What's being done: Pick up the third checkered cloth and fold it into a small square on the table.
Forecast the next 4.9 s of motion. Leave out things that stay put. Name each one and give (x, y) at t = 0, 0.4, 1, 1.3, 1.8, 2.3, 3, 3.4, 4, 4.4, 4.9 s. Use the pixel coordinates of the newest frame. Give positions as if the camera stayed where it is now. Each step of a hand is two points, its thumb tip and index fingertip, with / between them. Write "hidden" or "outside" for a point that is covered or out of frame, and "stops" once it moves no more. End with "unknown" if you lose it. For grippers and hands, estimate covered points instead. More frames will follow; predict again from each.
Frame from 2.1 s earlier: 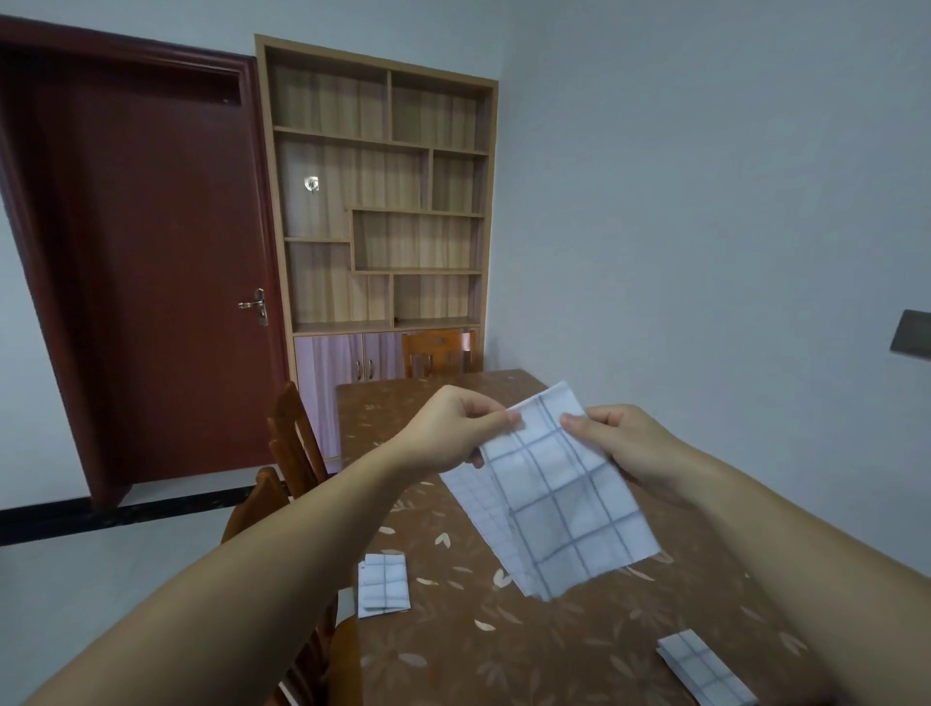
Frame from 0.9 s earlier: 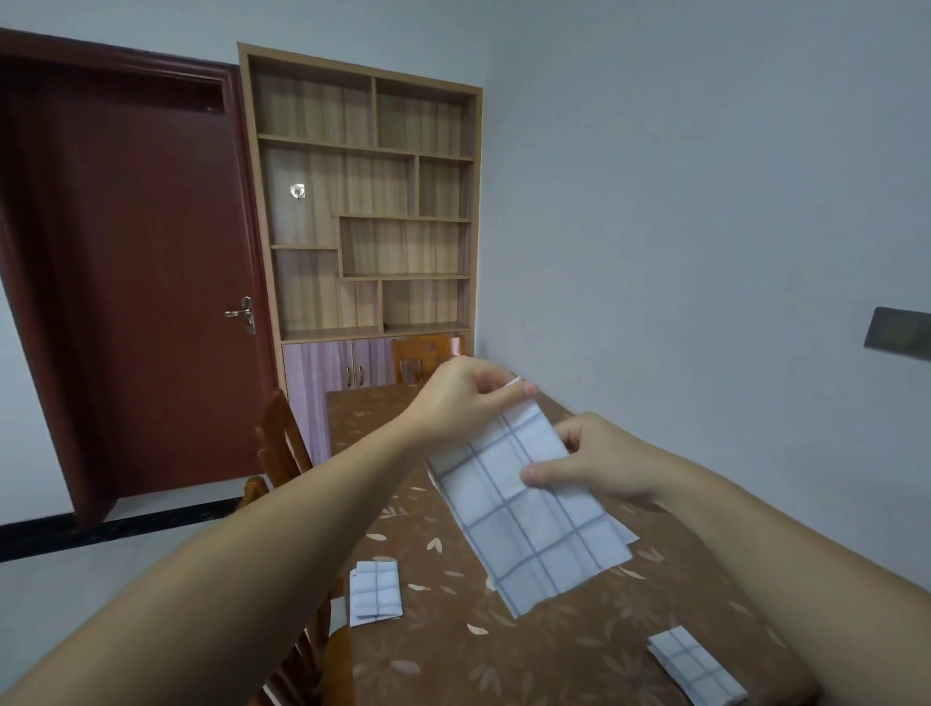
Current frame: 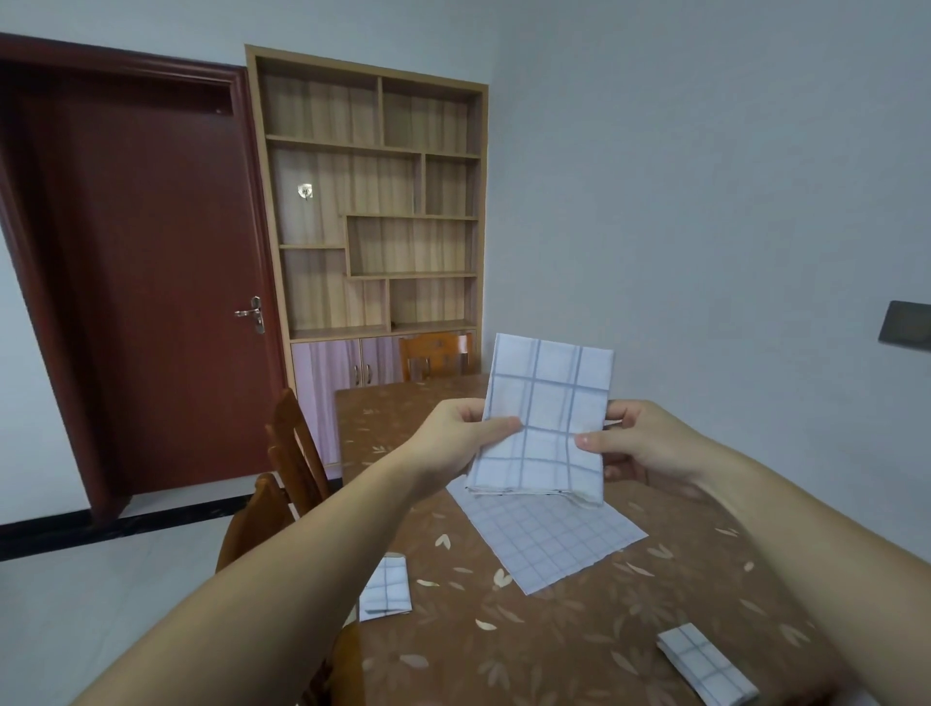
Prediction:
white checkered cloth: (543, 418) (551, 438) (559, 431) (553, 435) (562, 445) (558, 448) (511, 424) (476, 469) (440, 602) (232, 597) (47, 559)
left hand: (516, 418)/(528, 424) (510, 417)/(527, 417) (511, 413)/(522, 415) (500, 391)/(519, 418) (530, 431)/(541, 411) (535, 392)/(535, 423) (467, 383)/(457, 424) (430, 440)/(419, 486) (399, 580)/(404, 601) (157, 609)/(167, 629) outside
right hand: (573, 444)/(559, 429) (592, 423)/(576, 418) (602, 415)/(598, 414) (586, 426)/(587, 423) (577, 424)/(571, 427) (556, 402)/(556, 421) (516, 447)/(514, 453) (509, 477)/(512, 506) (464, 565)/(452, 575) (224, 626)/(220, 625) (34, 573)/(35, 578)

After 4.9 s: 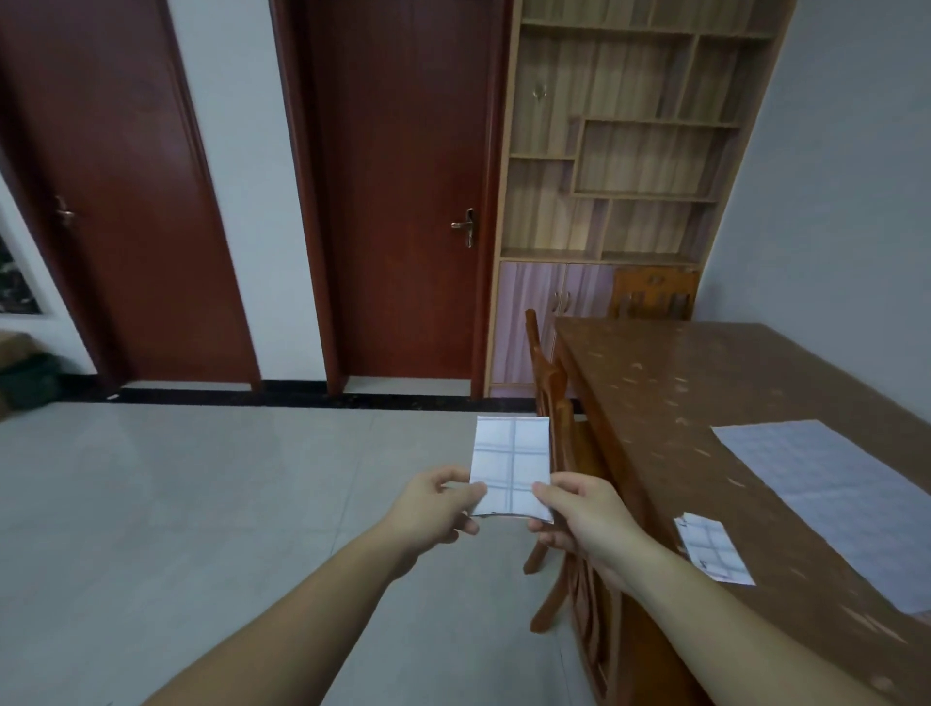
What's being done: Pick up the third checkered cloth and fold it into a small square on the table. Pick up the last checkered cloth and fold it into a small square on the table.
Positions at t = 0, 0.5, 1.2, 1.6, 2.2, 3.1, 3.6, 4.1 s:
white checkered cloth: (512, 466) (528, 350) (586, 327) (598, 345) (619, 379) stops
white checkered cloth: (839, 495) (839, 495) (839, 495) (839, 495) (839, 495) (839, 495) (839, 495) (833, 517)
left hand: (483, 483)/(486, 487) (511, 345)/(510, 353) (557, 309)/(562, 312) (574, 325)/(581, 326) (604, 353)/(606, 359) (743, 420)/(749, 426) (753, 449)/(771, 442) (742, 442)/(735, 445)
right hand: (536, 484)/(525, 486) (542, 355)/(536, 356) (571, 318)/(573, 320) (591, 334)/(589, 336) (615, 369)/(610, 370) (777, 470)/(772, 474) (778, 478)/(826, 511) (793, 485)/(789, 489)

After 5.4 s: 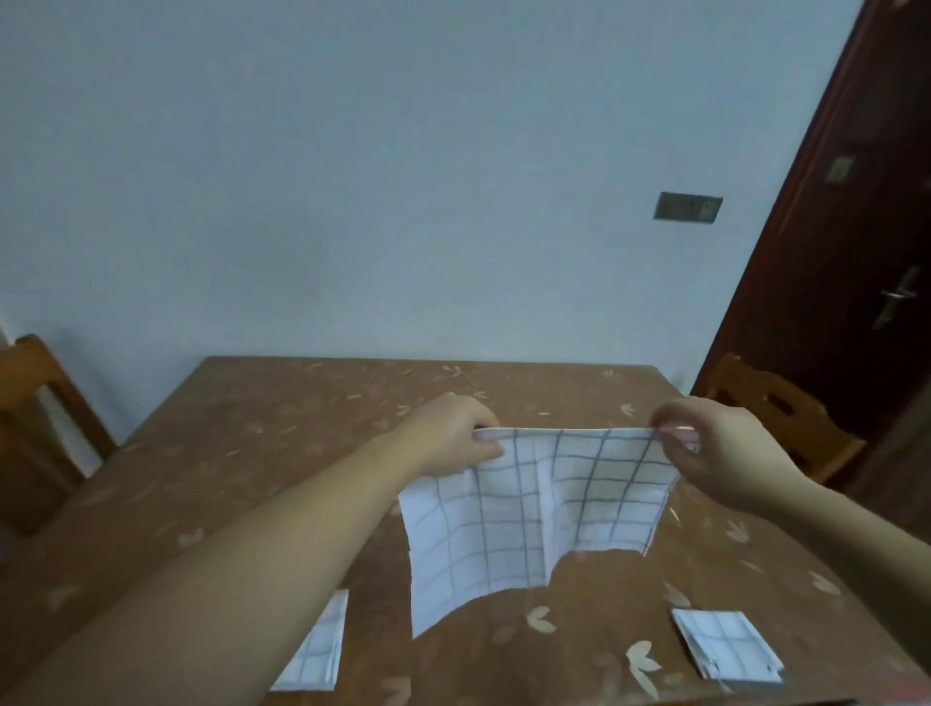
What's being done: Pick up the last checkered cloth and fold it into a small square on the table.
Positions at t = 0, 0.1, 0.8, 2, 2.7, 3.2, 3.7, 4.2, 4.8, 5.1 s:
white checkered cloth: (532, 507) (506, 520) (496, 576) (593, 644) (528, 603) (635, 588) (618, 600) (563, 574) (589, 536) (588, 528)
left hand: (498, 443)/(480, 455) (497, 444)/(474, 454) (484, 404)/(471, 416) (625, 411)/(637, 349) (570, 371)/(524, 398) (438, 431)/(431, 462) (453, 455)/(538, 516) (499, 457)/(504, 469) (503, 449)/(486, 457) (496, 451)/(490, 450)
right hand: (653, 436)/(641, 426) (594, 464)/(587, 423) (594, 500)/(610, 528) (660, 530)/(692, 567) (632, 641)/(636, 627) (676, 461)/(647, 467) (682, 474)/(670, 485) (693, 521)/(672, 501) (728, 450)/(715, 442) (714, 491)/(709, 455)

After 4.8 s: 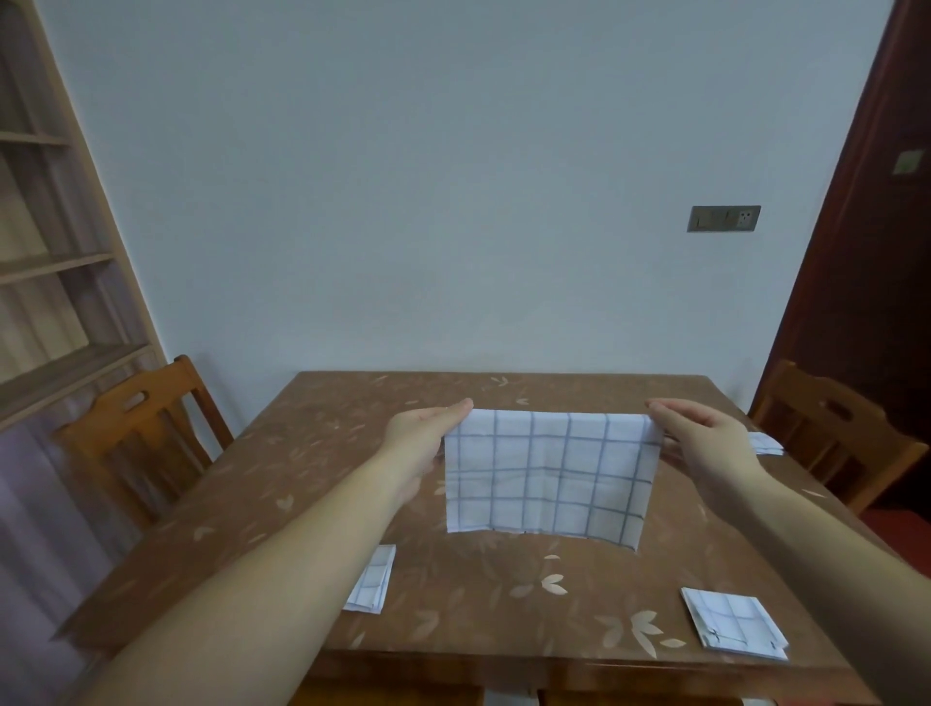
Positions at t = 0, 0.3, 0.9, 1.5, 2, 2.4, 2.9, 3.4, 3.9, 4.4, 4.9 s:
white checkered cloth: (550, 476) (549, 470) (526, 460) (575, 473) (584, 480) (581, 479) (544, 447) (543, 447) (557, 452) (560, 446) (554, 505)
left hand: (476, 403)/(470, 413) (473, 406)/(471, 407) (456, 377)/(446, 380) (540, 400)/(523, 371) (537, 448)/(513, 461) (551, 436)/(534, 456) (502, 402)/(509, 417) (491, 415)/(492, 418) (490, 421)/(489, 392) (498, 400)/(502, 406) (539, 404)/(524, 415)
right hand: (651, 407)/(646, 403) (641, 439)/(639, 412) (634, 423)/(633, 426) (574, 371)/(570, 384) (608, 343)/(600, 350) (584, 349)/(584, 354) (612, 397)/(587, 412) (590, 439)/(577, 426) (603, 406)/(603, 394) (632, 429)/(637, 440) (544, 412)/(536, 421)

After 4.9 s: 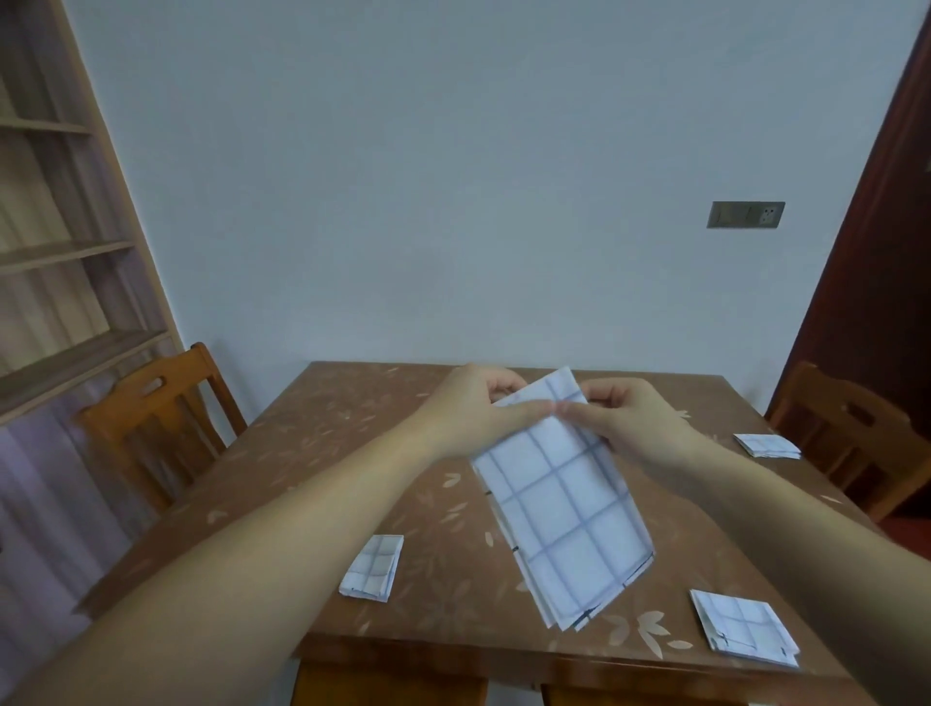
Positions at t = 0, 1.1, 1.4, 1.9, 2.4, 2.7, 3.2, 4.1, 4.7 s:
white checkered cloth: (563, 502) (559, 489) (546, 485) (525, 481) (554, 413) (554, 409) (566, 415) (549, 442) (551, 424)
left hand: (550, 400)/(535, 411) (536, 368)/(525, 394) (537, 364)/(529, 388) (536, 361)/(527, 384) (521, 406)/(520, 419) (517, 400)/(526, 405) (522, 404)/(533, 416) (517, 394)/(528, 414) (520, 374)/(520, 405)
right hand: (556, 408)/(547, 417) (559, 375)/(591, 422) (543, 386)/(577, 435) (542, 468)/(551, 484) (579, 401)/(564, 414) (599, 411)/(575, 423) (599, 397)/(581, 409) (602, 362)/(609, 397) (574, 434)/(573, 446)

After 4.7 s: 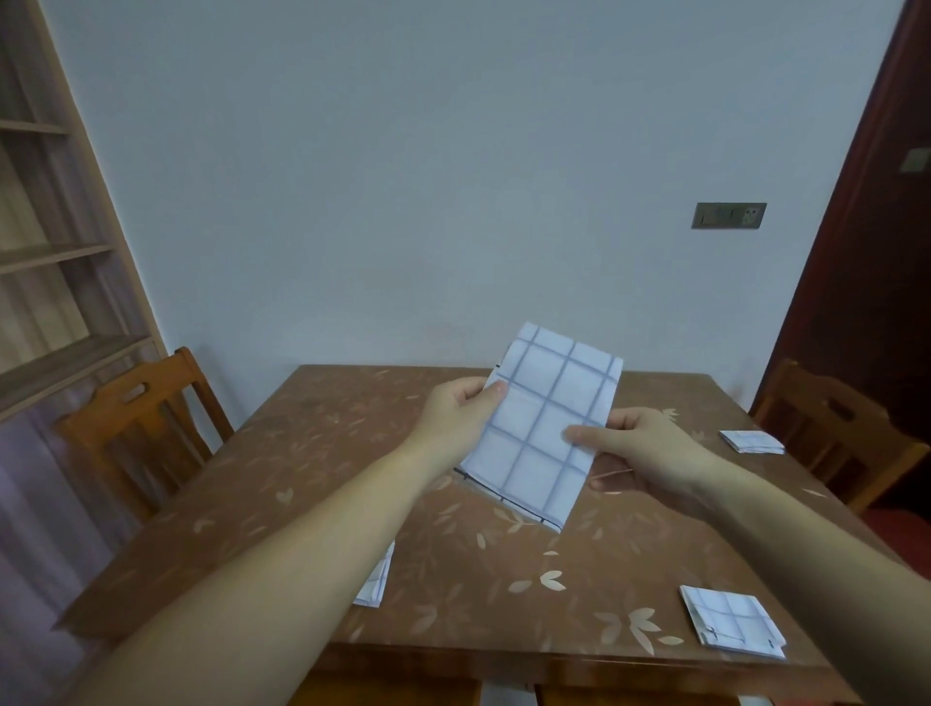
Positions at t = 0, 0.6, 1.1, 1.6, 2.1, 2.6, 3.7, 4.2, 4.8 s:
white checkered cloth: (541, 425) (557, 416) (550, 424) (553, 417) (571, 460) (592, 431) outside outside outside
left hand: (510, 376)/(510, 406) (500, 404)/(512, 394) (531, 407)/(527, 408) (527, 411)/(534, 405) (531, 455)/(548, 433) (580, 412)/(585, 423) outside outside outside
right hand: (564, 434)/(563, 446) (600, 414)/(576, 401) (605, 411)/(581, 387) (587, 416)/(576, 438) (582, 416)/(582, 454) (619, 390)/(628, 431) outside outside outside

